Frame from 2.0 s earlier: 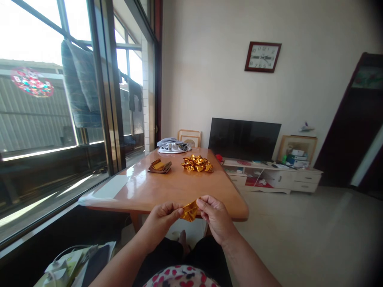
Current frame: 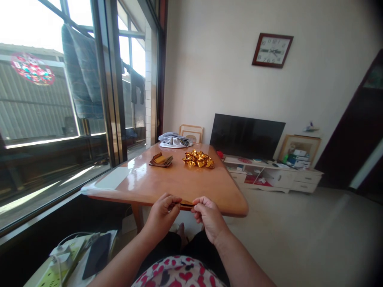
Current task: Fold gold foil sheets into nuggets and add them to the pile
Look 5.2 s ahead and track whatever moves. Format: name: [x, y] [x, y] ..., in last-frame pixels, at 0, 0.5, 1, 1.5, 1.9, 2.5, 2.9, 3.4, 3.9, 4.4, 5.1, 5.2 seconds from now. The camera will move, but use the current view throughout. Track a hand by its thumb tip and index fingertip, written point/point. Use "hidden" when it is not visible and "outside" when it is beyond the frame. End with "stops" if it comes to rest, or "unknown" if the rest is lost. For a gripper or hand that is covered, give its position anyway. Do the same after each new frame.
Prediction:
folded gold foil nugget: [187, 205] [185, 201] [183, 200] [182, 200] [183, 201] [184, 202] [184, 203] [182, 203] [184, 204] [184, 206] [186, 198] [188, 193]
left hand: [180, 204]/[183, 202] [178, 202]/[179, 200] [180, 201]/[179, 197] [179, 203]/[179, 195] [178, 203]/[179, 196] [178, 205]/[181, 198] [179, 206]/[182, 199] [178, 207]/[182, 202] [178, 206]/[182, 202] [179, 207]/[179, 207] [180, 205]/[179, 191] [181, 202]/[178, 187]
right hand: [196, 209]/[194, 204] [193, 205]/[192, 203] [191, 204]/[193, 198] [190, 205]/[187, 197] [190, 205]/[187, 198] [191, 206]/[187, 199] [190, 206]/[190, 204] [191, 207]/[187, 208] [192, 207]/[190, 211] [192, 207]/[192, 213] [197, 197]/[197, 204] [199, 194]/[199, 201]

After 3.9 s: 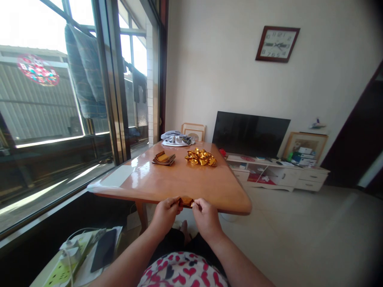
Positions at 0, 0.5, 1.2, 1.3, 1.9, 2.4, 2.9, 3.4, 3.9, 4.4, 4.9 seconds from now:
folded gold foil nugget: [187, 202] [187, 203] [189, 196] [191, 191] [194, 183] [195, 174] [194, 166] [210, 161] stops
left hand: [181, 204]/[185, 200] [182, 205]/[182, 204] [183, 202]/[182, 189] [184, 199]/[181, 185] [189, 186]/[189, 172] [183, 172]/[181, 163] [172, 154]/[172, 152] [167, 154]/[167, 154] [165, 154]/[165, 154] [161, 155]/[160, 155] [169, 159]/[169, 158]
right hand: [195, 204]/[193, 209] [195, 204]/[195, 211] [200, 195]/[200, 202] [202, 192]/[202, 199] [200, 182]/[200, 186] [202, 176]/[202, 178] [199, 166]/[200, 168] [213, 154]/[213, 157] unknown

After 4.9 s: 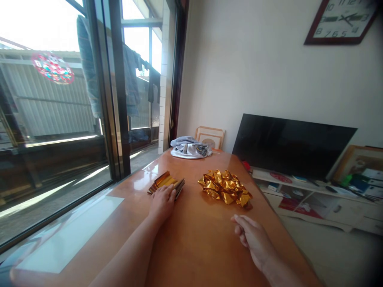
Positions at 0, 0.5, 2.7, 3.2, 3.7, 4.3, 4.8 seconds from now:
left hand: [175, 191]/[175, 186] [172, 193]/[174, 188] [136, 185]/[137, 187] unknown
right hand: [235, 216]/[234, 222] [235, 216]/[233, 223] [170, 197]/[173, 191] [170, 199]/[174, 194] [175, 194]/[174, 192] [176, 191]/[175, 191] [173, 199]/[173, 196]

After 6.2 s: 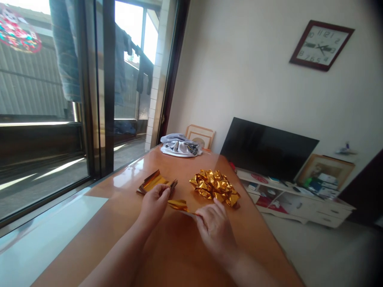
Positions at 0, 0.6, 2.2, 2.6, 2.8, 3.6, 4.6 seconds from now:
gold foil sheet with white back: [178, 206] [210, 219] [207, 207] [214, 213] [217, 219] [209, 215] [206, 220]
left hand: [171, 190]/[171, 192] [206, 233]/[212, 225] [197, 214]/[196, 218] [202, 219]/[206, 222] [208, 223]/[209, 224] [194, 222]/[196, 207] [199, 231]/[199, 236]
right hand: [202, 217]/[197, 218] [219, 228]/[213, 227] [265, 238]/[254, 218] [227, 211]/[224, 207] [228, 213]/[229, 220] [225, 232]/[219, 224] [218, 235]/[216, 239]

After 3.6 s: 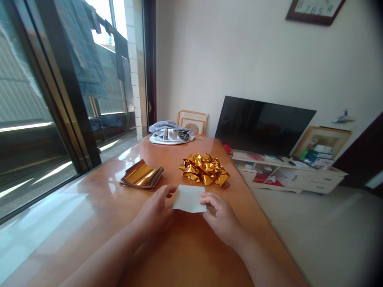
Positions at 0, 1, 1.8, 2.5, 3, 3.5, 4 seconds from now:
gold foil sheet with white back: [190, 199] [189, 203] [189, 206] stops
left hand: [176, 206]/[178, 192] [180, 214]/[181, 219] [180, 214]/[180, 216] [177, 216]/[180, 216] [176, 214]/[180, 219] stops
right hand: [207, 212]/[200, 205] [200, 215]/[199, 220] [201, 216]/[202, 219] [204, 218]/[201, 217] [206, 218]/[200, 220] [206, 219]/[202, 223] [206, 219]/[202, 223]

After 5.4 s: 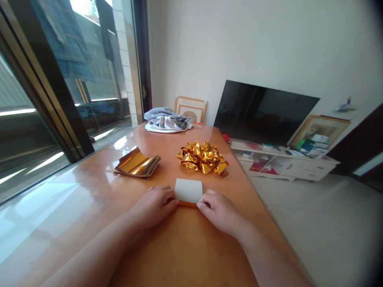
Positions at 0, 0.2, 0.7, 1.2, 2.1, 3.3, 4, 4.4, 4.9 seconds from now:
left hand: [178, 201]/[174, 208] [179, 200]/[172, 206] [176, 203]/[171, 205] [175, 202]/[171, 205] [176, 200]/[183, 202] [188, 227]/[196, 213] [186, 227]/[197, 214] [188, 227]/[197, 212] [176, 218]/[182, 216]
right hand: [200, 203]/[203, 211] [199, 203]/[204, 208] [200, 204]/[203, 208] [200, 204]/[203, 207] [200, 205]/[203, 207] [205, 203]/[206, 205] [197, 221]/[196, 214] [200, 221]/[200, 218] [201, 222]/[201, 218]

